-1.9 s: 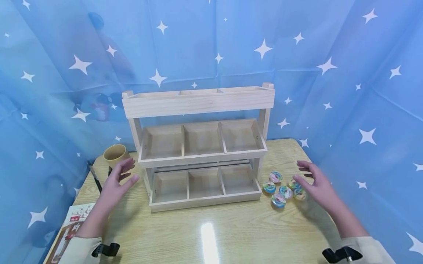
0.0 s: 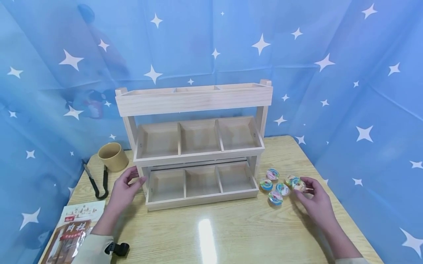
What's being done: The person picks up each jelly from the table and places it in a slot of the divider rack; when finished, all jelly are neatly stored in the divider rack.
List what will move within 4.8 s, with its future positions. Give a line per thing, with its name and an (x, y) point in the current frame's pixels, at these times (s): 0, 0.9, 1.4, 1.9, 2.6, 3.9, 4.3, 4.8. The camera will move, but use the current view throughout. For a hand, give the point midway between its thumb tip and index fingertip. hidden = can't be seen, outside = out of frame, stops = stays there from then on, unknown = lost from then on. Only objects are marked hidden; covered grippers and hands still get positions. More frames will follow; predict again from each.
orange jelly cup: (299, 186) (253, 177) (218, 180) (196, 183) (166, 190) (157, 193) stops
right hand: (303, 184) (258, 177) (223, 182) (199, 185) (170, 191) (164, 192) (183, 185) (235, 182)

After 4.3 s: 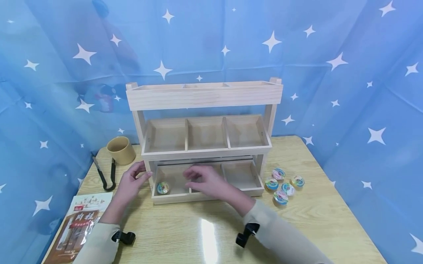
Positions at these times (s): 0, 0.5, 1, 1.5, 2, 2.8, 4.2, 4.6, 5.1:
orange jelly cup: (298, 182) (298, 182) (298, 181) (298, 181) (297, 181) (290, 175) (208, 180) (192, 179) (175, 191)
right hand: (189, 181) (241, 180) (291, 174) (305, 177) (303, 179) (293, 174) (212, 182) (194, 181) (183, 181)

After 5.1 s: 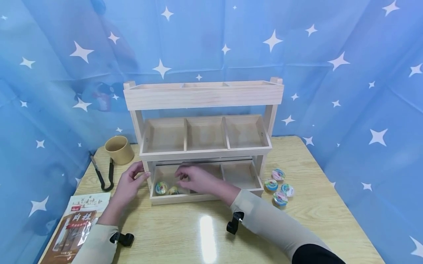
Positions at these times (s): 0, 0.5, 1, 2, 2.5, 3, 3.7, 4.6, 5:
pink jelly cup: (280, 199) (280, 199) (280, 199) (279, 197) (280, 197) (279, 199) (272, 189) (221, 185) (204, 183)
right hand: (182, 182) (187, 184) (225, 184) (282, 196) (282, 200) (280, 202) (273, 193) (221, 188) (203, 187)

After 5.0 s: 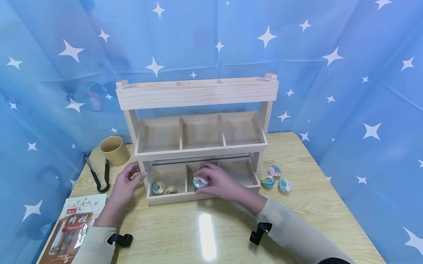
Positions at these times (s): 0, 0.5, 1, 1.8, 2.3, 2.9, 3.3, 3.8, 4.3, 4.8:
pink jelly cup: (201, 182) (196, 181) (195, 179) (195, 175) stops
white jelly cup: (285, 186) (285, 186) (285, 186) (285, 186) (285, 185) (285, 185) (285, 184) (284, 181) (261, 179) (231, 179)
right hand: (200, 186) (195, 185) (195, 182) (212, 182) (256, 179) (287, 181) (286, 183) (284, 181) (261, 179) (232, 180)

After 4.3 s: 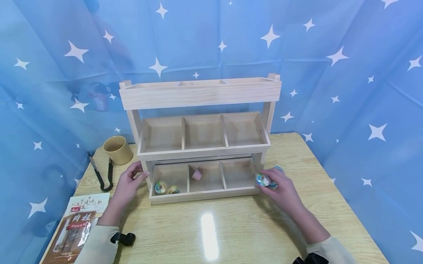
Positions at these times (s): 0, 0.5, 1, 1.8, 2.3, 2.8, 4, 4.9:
white jelly cup: (263, 180) (233, 180) (215, 179) (208, 177) (211, 174) stops
right hand: (264, 180) (234, 180) (216, 182) (215, 180) (231, 180) (263, 178) (272, 185) (271, 183)

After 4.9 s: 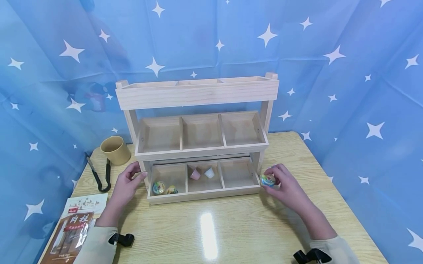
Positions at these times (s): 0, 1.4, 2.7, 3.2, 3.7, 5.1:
yellow jelly cup: (268, 180) (231, 177) (226, 174) stops
pink jelly cup: (276, 171) (276, 171) (276, 172) (277, 171) (276, 173) (244, 175)
right hand: (269, 182) (234, 179) (274, 173) (280, 170) (278, 172) (246, 177)

